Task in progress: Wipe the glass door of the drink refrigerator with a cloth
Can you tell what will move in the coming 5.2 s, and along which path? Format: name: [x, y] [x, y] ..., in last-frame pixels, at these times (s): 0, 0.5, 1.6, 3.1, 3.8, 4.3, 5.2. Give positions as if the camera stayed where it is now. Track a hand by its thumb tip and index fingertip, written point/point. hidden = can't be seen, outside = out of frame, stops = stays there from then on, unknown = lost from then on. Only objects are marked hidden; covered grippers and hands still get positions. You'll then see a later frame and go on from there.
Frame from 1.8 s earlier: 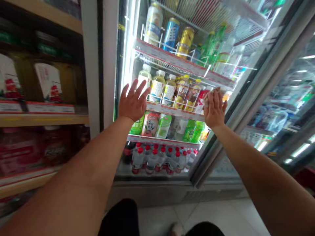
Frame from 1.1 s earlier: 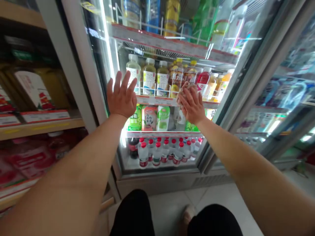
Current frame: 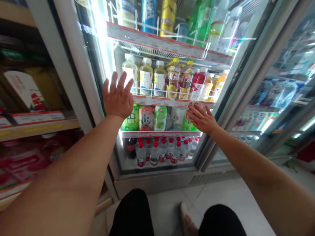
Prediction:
beige patterned cloth: [195, 109] [176, 86] [138, 92] [171, 109] [159, 91] [155, 98] [146, 98]
left hand: [133, 96]/[132, 79] [131, 95]/[132, 79] [135, 100]/[137, 89] [174, 118]/[182, 107] [166, 101]/[167, 86] [162, 103]/[157, 90] [154, 107]/[151, 95]
right hand: [191, 119]/[185, 112] [173, 98]/[169, 81] [176, 95]/[176, 78] [196, 92]/[197, 78] [195, 93]/[197, 78] [195, 97]/[197, 82] [195, 97]/[197, 82]

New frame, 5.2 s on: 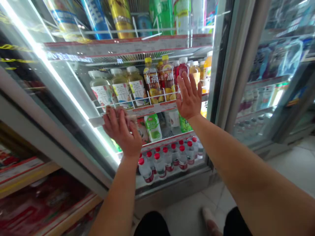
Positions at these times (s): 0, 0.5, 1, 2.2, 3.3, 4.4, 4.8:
beige patterned cloth: [120, 116] [125, 117] [128, 119] [127, 112] [132, 55] [104, 13] [126, 43]
left hand: [134, 123]/[126, 111] [135, 124]/[127, 110] [142, 127]/[135, 114] [141, 118]/[129, 106] [146, 77]/[134, 48] [116, 44]/[99, 1] [127, 65]/[121, 29]

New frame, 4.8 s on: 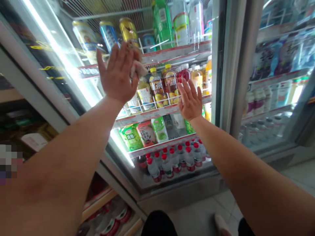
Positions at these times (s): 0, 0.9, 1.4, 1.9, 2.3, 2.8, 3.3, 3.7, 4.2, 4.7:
beige patterned cloth: [133, 60] [138, 68] [137, 69] [142, 77] [141, 76] [144, 80] [134, 73] [145, 84] [113, 87] [109, 89]
left hand: [135, 77]/[129, 51] [143, 81]/[143, 61] [140, 82]/[142, 59] [143, 88]/[148, 71] [142, 88]/[145, 69] [142, 90]/[151, 74] [137, 87]/[140, 69] [143, 94]/[148, 78] [123, 101]/[119, 83] [120, 101]/[112, 88]
right hand: [181, 100]/[177, 84] [168, 79]/[159, 60] [167, 80]/[161, 60] [168, 80]/[161, 60] [168, 80]/[162, 61] [168, 80]/[163, 61] [168, 81]/[163, 61] [168, 81]/[163, 61] [169, 81]/[163, 62] [168, 81]/[159, 61]

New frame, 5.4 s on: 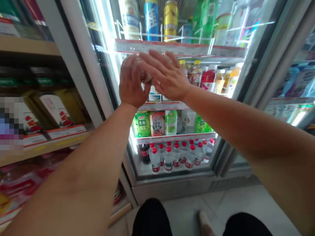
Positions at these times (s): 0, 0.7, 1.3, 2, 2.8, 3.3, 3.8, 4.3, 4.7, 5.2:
beige patterned cloth: [144, 71] [186, 65] [194, 63] [215, 48] [214, 67] [216, 49] [216, 70] [211, 71] [203, 41] [213, 42]
left hand: [152, 82]/[143, 63] [153, 82]/[149, 72] stops
right hand: [158, 78]/[146, 70] [191, 66]/[186, 65] [195, 71]/[189, 63] [203, 67]/[206, 45] [208, 79]/[201, 67] [209, 58]/[204, 46] [207, 83]/[201, 71] [201, 81]/[200, 68] [196, 50]/[195, 35] [205, 54]/[208, 32]

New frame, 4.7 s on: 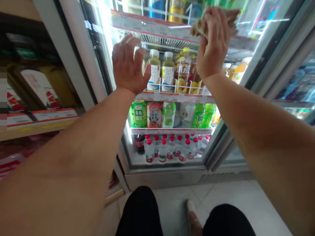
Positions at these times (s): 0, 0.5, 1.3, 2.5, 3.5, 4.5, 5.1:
beige patterned cloth: [213, 23] [224, 26] [220, 27] [219, 31] [217, 38] [210, 47] [215, 43]
left hand: [152, 69]/[148, 57] [149, 68]/[147, 55] [148, 67]/[148, 55] [150, 68]/[147, 55] [153, 68]/[147, 54] [150, 69]/[145, 37] [150, 69]/[148, 41]
right hand: [204, 34]/[205, 15] [213, 40]/[219, 13] [211, 42]/[220, 15] [209, 42]/[215, 20] [205, 46]/[210, 29] [197, 63]/[196, 42] [207, 54]/[206, 37]

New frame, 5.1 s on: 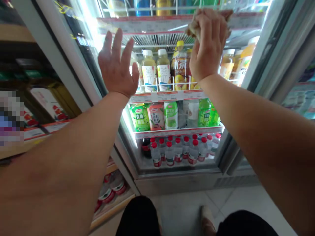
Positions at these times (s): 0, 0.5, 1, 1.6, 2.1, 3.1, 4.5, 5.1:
beige patterned cloth: [207, 24] [193, 32] [195, 32] [191, 40] [203, 35] [192, 36] [191, 17] [217, 38]
left hand: [140, 69]/[133, 39] [144, 66]/[134, 39] [142, 67]/[132, 40] [135, 66]/[134, 39] [135, 66]/[134, 40] [139, 66]/[134, 41] [133, 65]/[132, 38] [137, 66]/[133, 39]
right hand: [199, 39]/[195, 19] [186, 48]/[175, 35] [182, 55]/[178, 33] [183, 59]/[174, 38] [189, 52]/[185, 26] [182, 62]/[175, 38] [179, 46]/[166, 20] [206, 61]/[195, 41]

